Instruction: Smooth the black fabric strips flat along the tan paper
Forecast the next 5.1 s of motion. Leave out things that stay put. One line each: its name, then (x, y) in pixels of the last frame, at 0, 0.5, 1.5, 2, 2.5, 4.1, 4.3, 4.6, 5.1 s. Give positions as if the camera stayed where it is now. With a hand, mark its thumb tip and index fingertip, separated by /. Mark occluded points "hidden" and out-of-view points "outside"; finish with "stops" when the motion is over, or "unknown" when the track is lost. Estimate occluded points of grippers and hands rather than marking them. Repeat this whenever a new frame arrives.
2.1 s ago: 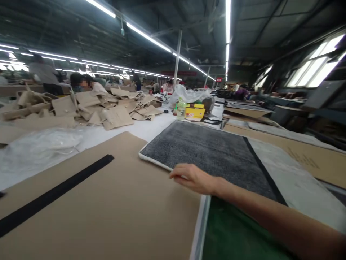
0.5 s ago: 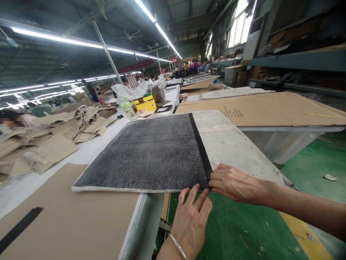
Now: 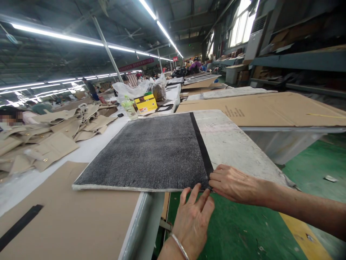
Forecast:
black fabric strip: (201, 144) (201, 144) (201, 144) (217, 89) (217, 115) outside outside hidden hidden
left hand: (204, 209)/(213, 202) (205, 210)/(213, 202) (207, 210)/(213, 200) (213, 206)/(212, 201) (174, 203)/(172, 188) unknown
right hand: (214, 188)/(219, 192) (214, 189)/(217, 192) (216, 169)/(218, 173) (252, 36)/(249, 52) (134, 45)/(145, 69) unknown

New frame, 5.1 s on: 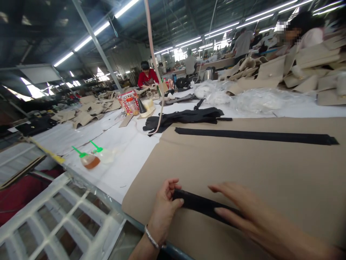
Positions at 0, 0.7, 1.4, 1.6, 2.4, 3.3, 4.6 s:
black fabric strip: (230, 214) (233, 217) (230, 215) (228, 214) (230, 213) (247, 222) (302, 244)
left hand: (184, 200)/(178, 180) (173, 215)/(181, 199) (172, 213)/(179, 198) (172, 213)/(179, 197) (168, 210)/(175, 200) (174, 211)/(182, 197) (199, 219)/(214, 209)

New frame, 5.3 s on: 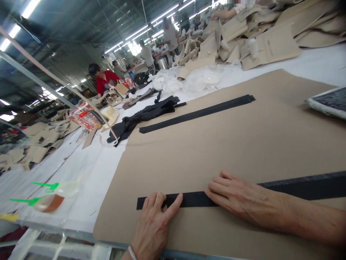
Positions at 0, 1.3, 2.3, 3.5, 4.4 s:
black fabric strip: (249, 194) (243, 199) (230, 200) (252, 201) (263, 200)
left hand: (163, 209)/(183, 193) (210, 209)/(229, 191) (248, 208)/(270, 191) (290, 205)/(315, 191) (316, 204)/(344, 189)
right hand: (219, 198)/(215, 203) (268, 199)/(262, 202) (307, 200)/(294, 199) outside outside

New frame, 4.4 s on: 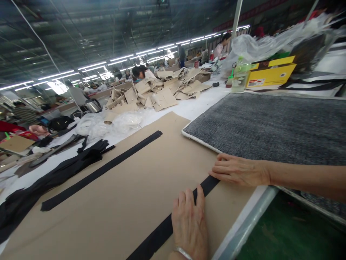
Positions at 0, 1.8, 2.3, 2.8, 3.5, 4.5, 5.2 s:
black fabric strip: (168, 227) (148, 248) (144, 256) (125, 173) (116, 165) (114, 165) (122, 162)
left hand: (194, 205)/(198, 186) outside outside (29, 228)/(32, 226) (45, 206)/(50, 199) (85, 185)/(88, 177) (88, 184)/(89, 177)

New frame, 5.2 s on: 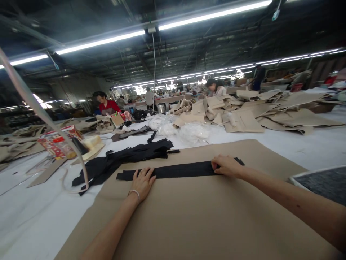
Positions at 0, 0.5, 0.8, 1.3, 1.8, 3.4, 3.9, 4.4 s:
black fabric strip: (181, 170) (179, 169) (173, 170) (173, 180) stops
right hand: (214, 170)/(215, 169) (216, 163)/(213, 163) (220, 163)/(214, 160) outside unknown

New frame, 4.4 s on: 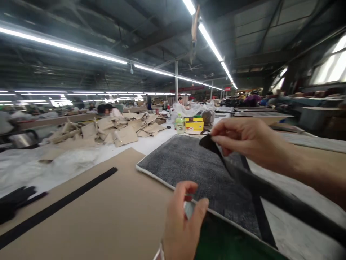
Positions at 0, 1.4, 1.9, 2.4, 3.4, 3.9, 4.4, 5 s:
left hand: (204, 205)/(200, 193) outside unknown

